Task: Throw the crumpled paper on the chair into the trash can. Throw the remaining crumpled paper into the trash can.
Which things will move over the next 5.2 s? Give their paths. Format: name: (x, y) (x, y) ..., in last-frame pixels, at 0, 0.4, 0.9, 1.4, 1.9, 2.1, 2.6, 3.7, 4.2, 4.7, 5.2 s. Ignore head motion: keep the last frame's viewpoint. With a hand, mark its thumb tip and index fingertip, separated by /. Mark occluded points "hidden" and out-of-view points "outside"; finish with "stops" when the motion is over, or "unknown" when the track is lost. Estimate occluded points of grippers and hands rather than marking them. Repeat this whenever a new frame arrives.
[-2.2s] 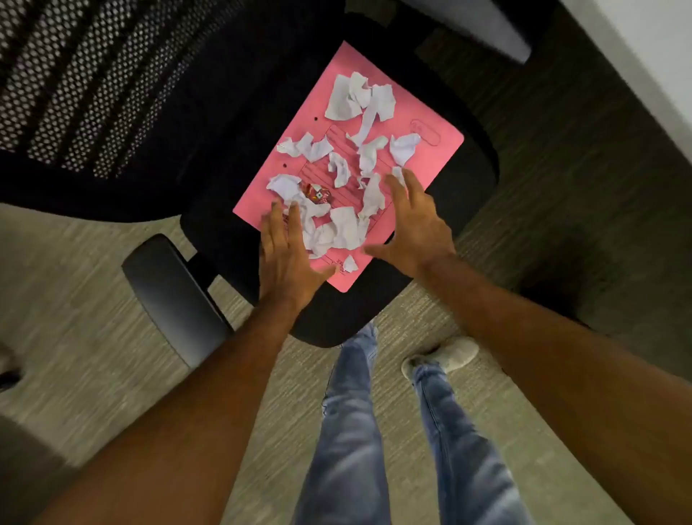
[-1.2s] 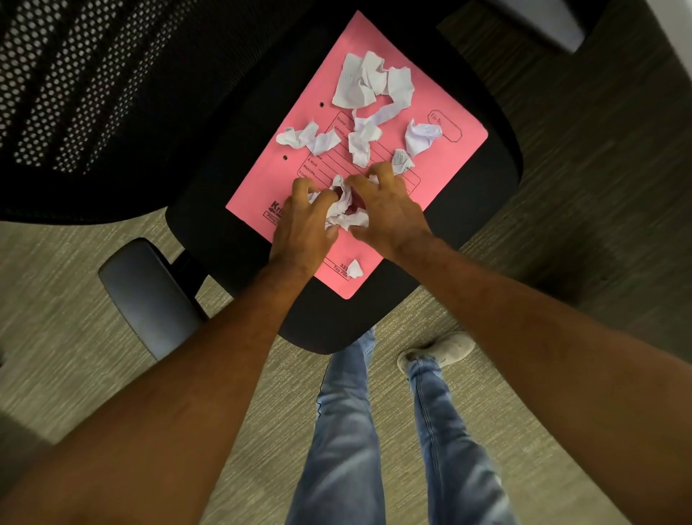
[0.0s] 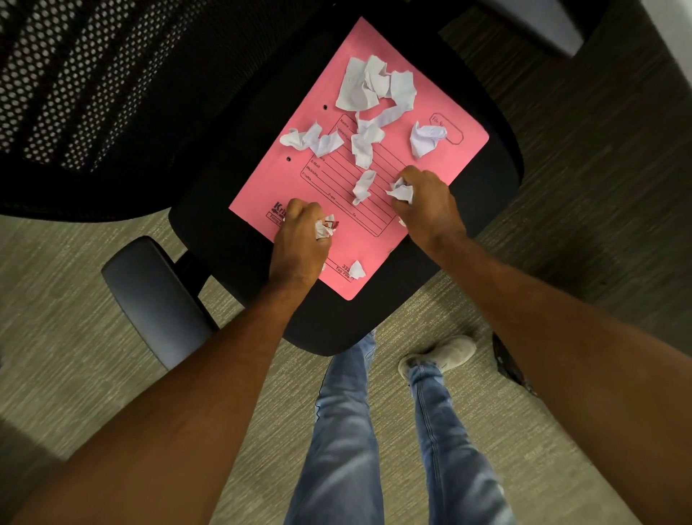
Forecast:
crumpled white paper with red scrap: (325, 227) (356, 238) (512, 302) (613, 404) (574, 373) (576, 368) (581, 374) hidden hidden hidden hidden
crumpled white paper bunch: (401, 193) (438, 226) (533, 312) (572, 405) (542, 380) (535, 367) (535, 352) (535, 352) (535, 352) hidden hidden
left hand: (333, 234)/(322, 219) (358, 245)/(356, 234) (504, 310)/(513, 309) (600, 403)/(608, 404) (570, 383)/(571, 370) (577, 380)/(572, 367) (584, 389)/(585, 354) (596, 353)/(590, 326) (443, 293)/(445, 259) (360, 280)/(359, 253) (321, 196)/(320, 190)
right hand: (391, 199)/(397, 183) (434, 234)/(438, 226) (560, 336)/(562, 330) (612, 427)/(616, 425) (575, 397)/(580, 401) (575, 388)/(577, 389) (577, 392)/(579, 388) (620, 386)/(627, 376) (532, 288)/(548, 260) (420, 204)/(440, 163) (352, 188)/(395, 90)

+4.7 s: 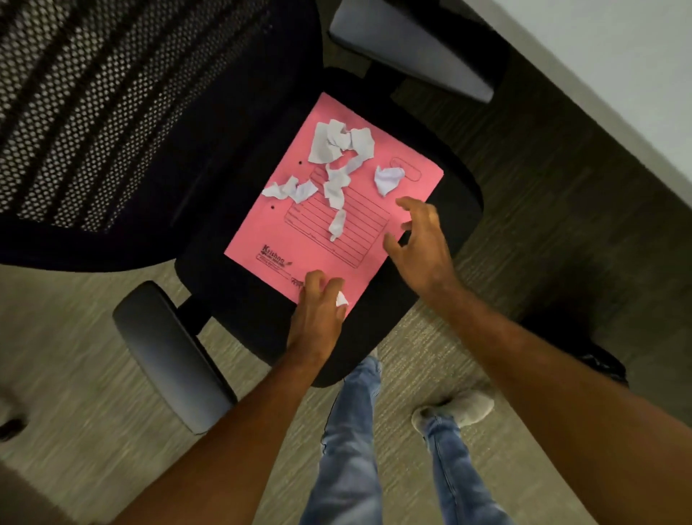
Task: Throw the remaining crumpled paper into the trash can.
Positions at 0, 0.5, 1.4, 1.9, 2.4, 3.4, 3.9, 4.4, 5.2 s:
crumpled white paper scraps: (290, 191) (290, 191) (319, 172) (329, 176) (333, 200) (302, 222) (322, 236) (320, 236) (393, 238)
crumpled white paper scraps: (342, 147) (342, 147) (349, 179) (359, 180) (366, 182) (367, 197) (357, 198) (374, 191) (461, 236)
left hand: (342, 309)/(340, 283) (300, 236)/(299, 230) (347, 224)/(324, 171) (338, 196)/(332, 169) (337, 193)/(330, 185) (309, 213)/(301, 215) (313, 236)/(309, 217) (313, 239)/(298, 220) (400, 239)/(400, 244)
right hand: (384, 234)/(397, 197) (325, 227)/(353, 144) (342, 199)/(336, 156) (353, 186)/(351, 172) (374, 180)/(371, 182) (385, 189)/(374, 207) (352, 201)/(353, 175) (367, 189)/(370, 196) (464, 239)/(456, 250)

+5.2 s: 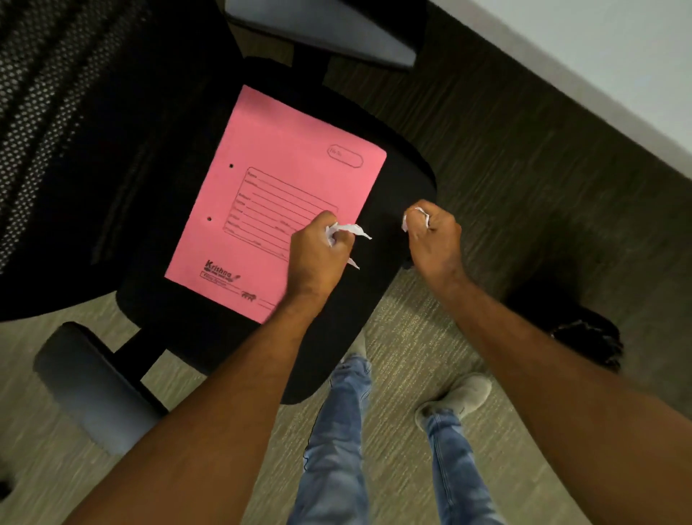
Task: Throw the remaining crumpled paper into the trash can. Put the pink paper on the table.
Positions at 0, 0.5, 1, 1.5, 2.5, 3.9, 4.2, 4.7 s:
crumpled white paper scraps: (341, 233) (536, 302) (620, 378) (576, 360) hidden hidden hidden hidden
crumpled white paper scraps: (416, 219) (598, 331) (662, 417) (602, 388) hidden hidden hidden hidden
pink paper folder: (278, 206) (278, 206) (278, 206) (278, 206) (278, 206) (284, 213) (298, 217) (363, 237)
left hand: (348, 232)/(348, 238) (536, 302)/(531, 308) (624, 385)/(613, 383) (582, 367)/(576, 363) (608, 367)/(591, 347) (206, 239)/(177, 224) (199, 236)/(202, 228) (231, 263)/(239, 255)
right hand: (418, 222)/(412, 235) (587, 330)/(584, 345) (649, 410)/(656, 423) (614, 384)/(604, 376) (654, 401)/(637, 384) (337, 242)/(335, 230) (355, 251)/(343, 237) (452, 286)/(435, 268)

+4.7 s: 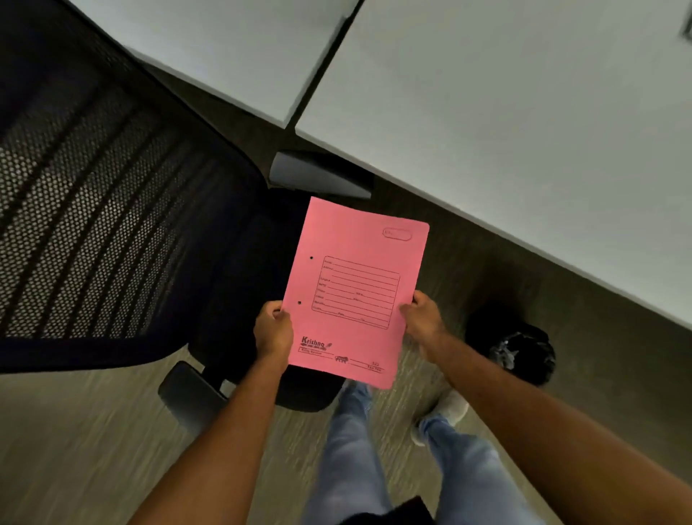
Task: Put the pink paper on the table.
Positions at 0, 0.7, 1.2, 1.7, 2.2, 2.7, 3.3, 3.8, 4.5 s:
pink paper folder: (355, 290) (526, 246) (686, 132) (677, 16) outside outside outside outside outside
left hand: (285, 313)/(289, 308) (422, 260)/(428, 255) (557, 154)/(561, 152) (571, 44)/(573, 39) (548, 4)/outside outside outside outside (581, 1)/outside
right hand: (404, 311)/(394, 303) (573, 273)/(567, 267) outside outside (677, 43)/(667, 27) (649, 44)/(641, 38) (641, 41)/(635, 35) (641, 36)/(637, 33) (640, 31)/(655, 24)

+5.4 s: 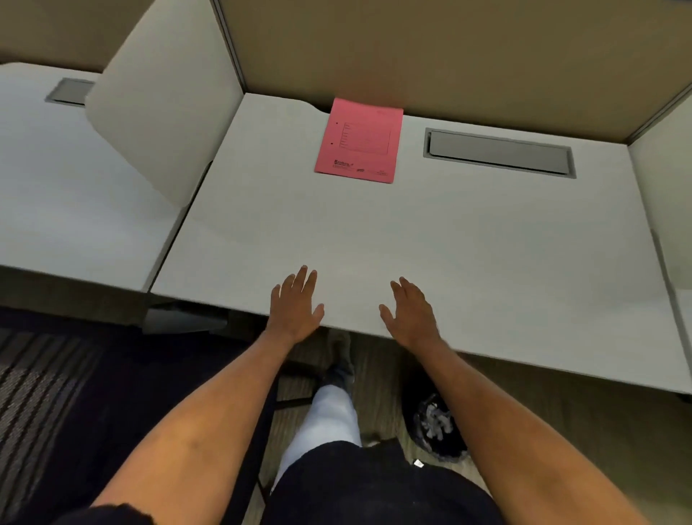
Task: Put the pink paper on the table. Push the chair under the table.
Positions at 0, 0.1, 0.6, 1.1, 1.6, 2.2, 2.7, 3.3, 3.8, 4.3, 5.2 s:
black mesh office chair: (119, 406) (119, 406) (119, 406) (119, 406) (119, 406) (119, 406) (119, 406) (116, 393) (107, 425) (123, 460) (170, 474)
left hand: (322, 304)/(310, 272) (319, 328)/(307, 293) (276, 438)/(266, 390) outside/(155, 523) outside outside outside outside outside outside outside
right hand: (384, 305)/(397, 284) (382, 330)/(395, 306) (350, 444)/(367, 407) outside outside outside outside outside outside outside outside

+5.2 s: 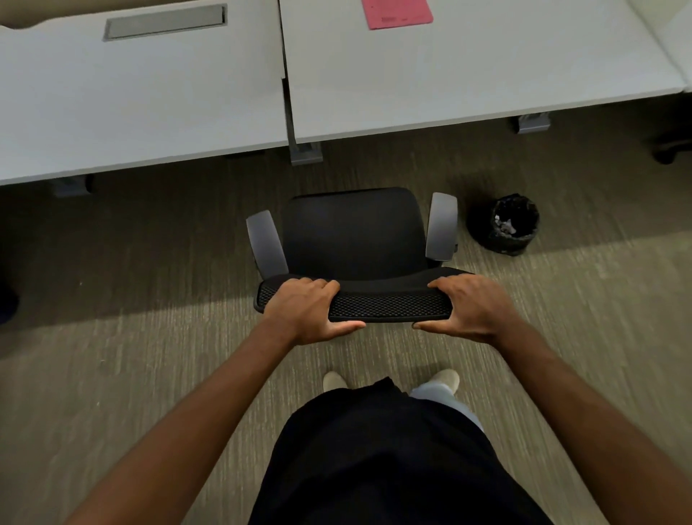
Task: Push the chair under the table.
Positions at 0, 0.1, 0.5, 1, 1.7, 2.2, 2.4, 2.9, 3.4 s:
black mesh office chair: (357, 265) (360, 263) (373, 249) (389, 214) (405, 182) (413, 168) (418, 166) (412, 168) (408, 166)
left hand: (361, 323)/(334, 293) (371, 316)/(341, 288) (411, 280)/(376, 256) (443, 209)/(408, 195) (455, 117)/(419, 116) (462, 85)/(426, 91) (471, 80)/(433, 86) stops
right hand: (413, 322)/(428, 287) (422, 315)/(435, 282) (460, 279)/(464, 247) (489, 206)/(490, 188) (491, 118)/(493, 109) (496, 85)/(498, 80) (504, 80)/(504, 74) stops

